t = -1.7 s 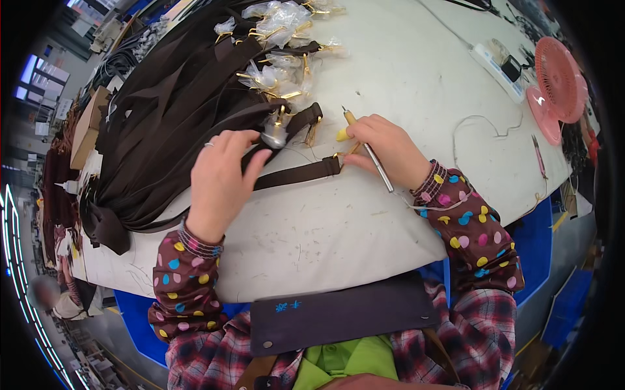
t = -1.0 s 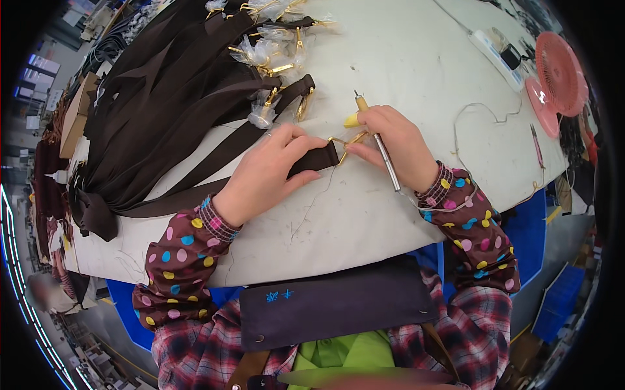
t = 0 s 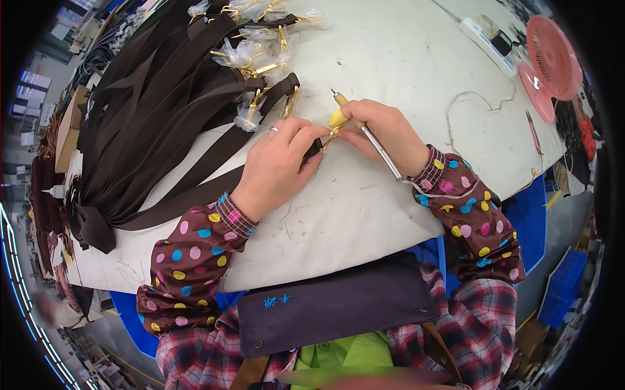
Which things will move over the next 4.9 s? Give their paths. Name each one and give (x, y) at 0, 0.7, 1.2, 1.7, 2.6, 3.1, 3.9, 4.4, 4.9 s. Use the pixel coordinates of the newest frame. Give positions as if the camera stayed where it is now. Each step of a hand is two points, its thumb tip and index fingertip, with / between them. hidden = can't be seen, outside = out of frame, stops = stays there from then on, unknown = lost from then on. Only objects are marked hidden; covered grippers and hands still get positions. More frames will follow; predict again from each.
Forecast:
corded heat pen with metal handle: (368, 134) (383, 115) (371, 118) (368, 122) (368, 126) (368, 128) (375, 122) stops
dark brown strap with gold clasp: (234, 179) (229, 183) (230, 185) (230, 185) (239, 184) (238, 183) (245, 184) stops
left hand: (315, 156)/(324, 133) (308, 159)/(305, 154) (309, 154)/(301, 153) unknown
right hand: (344, 135)/(341, 120) (331, 142)/(335, 131) (329, 143)/(345, 136) (328, 146)/(341, 136) unknown

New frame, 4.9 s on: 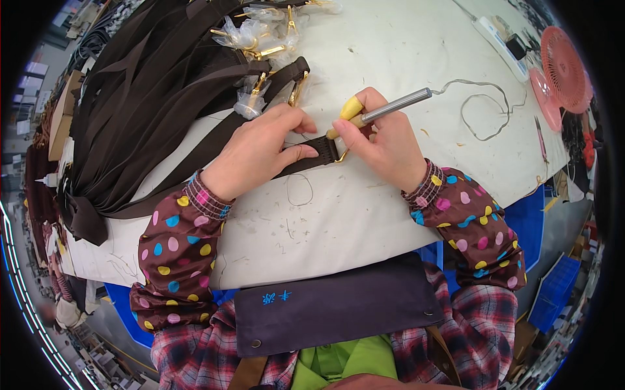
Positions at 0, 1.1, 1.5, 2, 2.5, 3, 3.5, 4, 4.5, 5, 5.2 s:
corded heat pen with metal handle: (381, 112) (376, 116) (383, 110) (400, 101) (401, 113) (400, 125) (382, 126) (381, 128) (387, 121) stops
dark brown strap with gold clasp: (242, 175) (241, 175) (248, 173) (261, 168) (247, 166) (229, 177) (231, 170) (233, 171) (240, 169) (245, 172) (245, 171)
left hand: (308, 146)/(303, 129) (309, 136)/(300, 130) (270, 157)/(273, 144) (383, 333)/(419, 322) (297, 175)/(289, 145) (293, 174)/(286, 162) (309, 160)/(299, 151) (311, 159)/(300, 151) (312, 156)/(315, 140) (319, 149)/(317, 143) (319, 147)/(317, 142)
right hand: (335, 124)/(351, 117) (328, 132)/(347, 120) (337, 122)/(351, 115) (355, 103)/(367, 101) (355, 113)/(359, 102) (352, 132)/(362, 125) (335, 139)/(349, 132) (333, 143)/(349, 132) (342, 132)/(356, 127) (338, 136)/(353, 130) (338, 136)/(354, 130)

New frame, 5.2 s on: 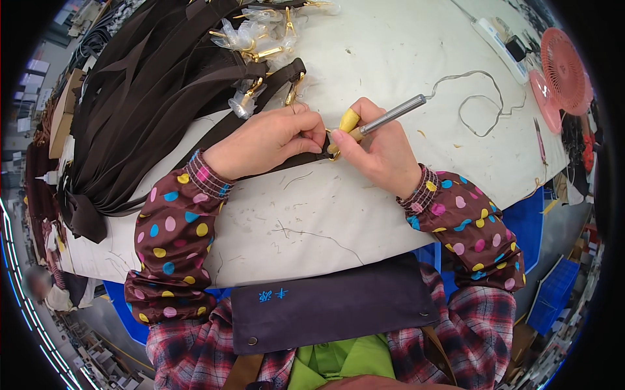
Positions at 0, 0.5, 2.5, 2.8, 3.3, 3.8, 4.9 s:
corded heat pen with metal handle: (379, 123) (381, 121) (376, 114) (386, 116) (387, 113) (337, 105) (421, 176)
dark brown strap with gold clasp: (240, 172) (241, 173) (237, 169) (248, 213) (238, 220) stops
dark brown strap with gold clasp: (220, 131) (220, 131) (220, 131) (220, 131) (206, 131) (214, 151) (239, 183)
bundle of brown straps with wrapped clasps: (146, 91) (146, 91) (146, 91) (146, 91) (146, 91) (146, 91) (127, 81)
left hand: (315, 148)/(313, 142) (311, 137)/(307, 133) (306, 133)/(300, 126) (295, 194)/(294, 178) (275, 96)/(289, 79) (270, 134)/(266, 105) (232, 75)/(219, 13)
right hand: (333, 137)/(349, 131) (333, 132)/(349, 126) (330, 121)/(346, 118) (340, 117)/(355, 113) (355, 96)/(350, 87) (303, 123)/(317, 85) (392, 164)/(399, 162)

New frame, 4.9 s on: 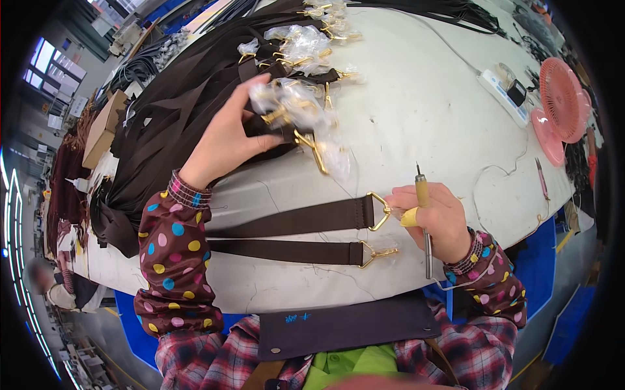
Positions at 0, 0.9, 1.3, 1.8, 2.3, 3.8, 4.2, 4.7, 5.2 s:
corded heat pen with metal handle: (426, 222) (404, 214) (407, 207) (413, 220) (402, 204) (409, 182) (406, 178) (403, 184) (400, 186)
dark brown strap with gold clasp: (285, 222) (291, 217) (288, 214) (291, 215) (289, 219) (273, 222) stops
dark brown strap with gold clasp: (234, 168) (256, 186) (256, 186) (241, 187) (245, 174) (251, 172) stops
bundle of brown straps with wrapped clasps: (186, 122) (190, 132) (197, 133) stops
left hand: (279, 136)/(270, 81) (309, 108)/(314, 99) (299, 140)/(318, 121) (301, 167)/(309, 162) (325, 149)/(322, 136) (342, 218)/(338, 208) (342, 218)/(341, 210) (342, 209)/(335, 205) unknown
right hand: (404, 214)/(408, 212) (393, 211)/(388, 206) (392, 206)/(397, 202) (399, 218)/(398, 214) (392, 201)/(394, 201) (371, 190)/(373, 182) (367, 190)/(377, 183) (365, 201)/(375, 193) (363, 204)/(375, 194)

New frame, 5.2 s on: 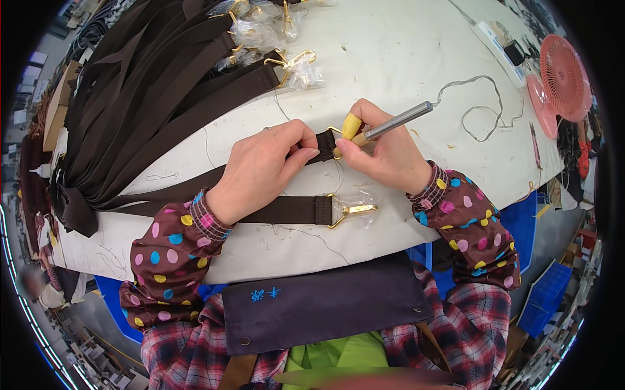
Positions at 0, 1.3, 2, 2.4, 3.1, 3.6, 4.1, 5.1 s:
dark brown strap with gold clasp: (225, 175) (232, 174) (243, 171) (243, 171) (241, 172) (240, 172) (232, 174) (234, 171)

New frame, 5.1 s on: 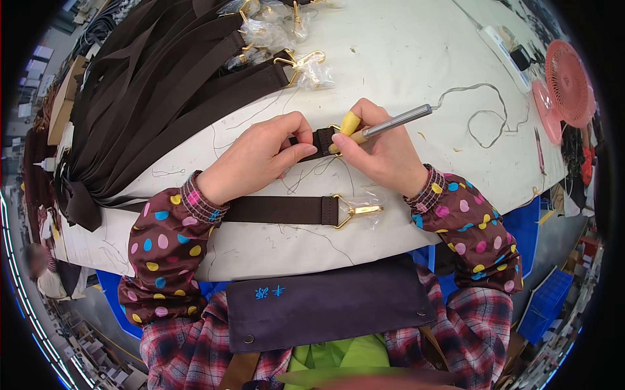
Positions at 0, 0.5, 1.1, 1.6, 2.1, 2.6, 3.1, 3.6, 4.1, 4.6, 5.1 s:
corded heat pen with metal handle: (383, 127) (395, 124) (389, 123) (387, 124) (385, 119) (383, 119) (397, 115) (387, 119) (387, 118) (407, 112) (381, 133)
dark brown strap with gold clasp: (239, 169) (241, 168) (252, 166) (252, 167) (253, 167) (253, 168) (256, 168) (255, 168) (255, 167) (250, 165) (261, 159)
left hand: (309, 149)/(301, 148) (301, 168)/(300, 156) (317, 148)/(318, 140) (320, 143)/(319, 132) (318, 126)/(312, 126) (320, 127)/(312, 125) (332, 132)/(322, 123) (324, 122)/(313, 125) (323, 115)/(313, 118) (404, 362)/(433, 354) (330, 239)/(352, 230)
right hand: (333, 141)/(350, 134) (343, 132)/(359, 126) (340, 134)/(357, 130) (339, 136)/(355, 130) (336, 126)/(356, 119) (333, 128)/(353, 120) (350, 115)/(367, 113) (339, 123)/(357, 121) (337, 124)/(357, 120) (361, 106)/(369, 104) (358, 130)/(362, 112)

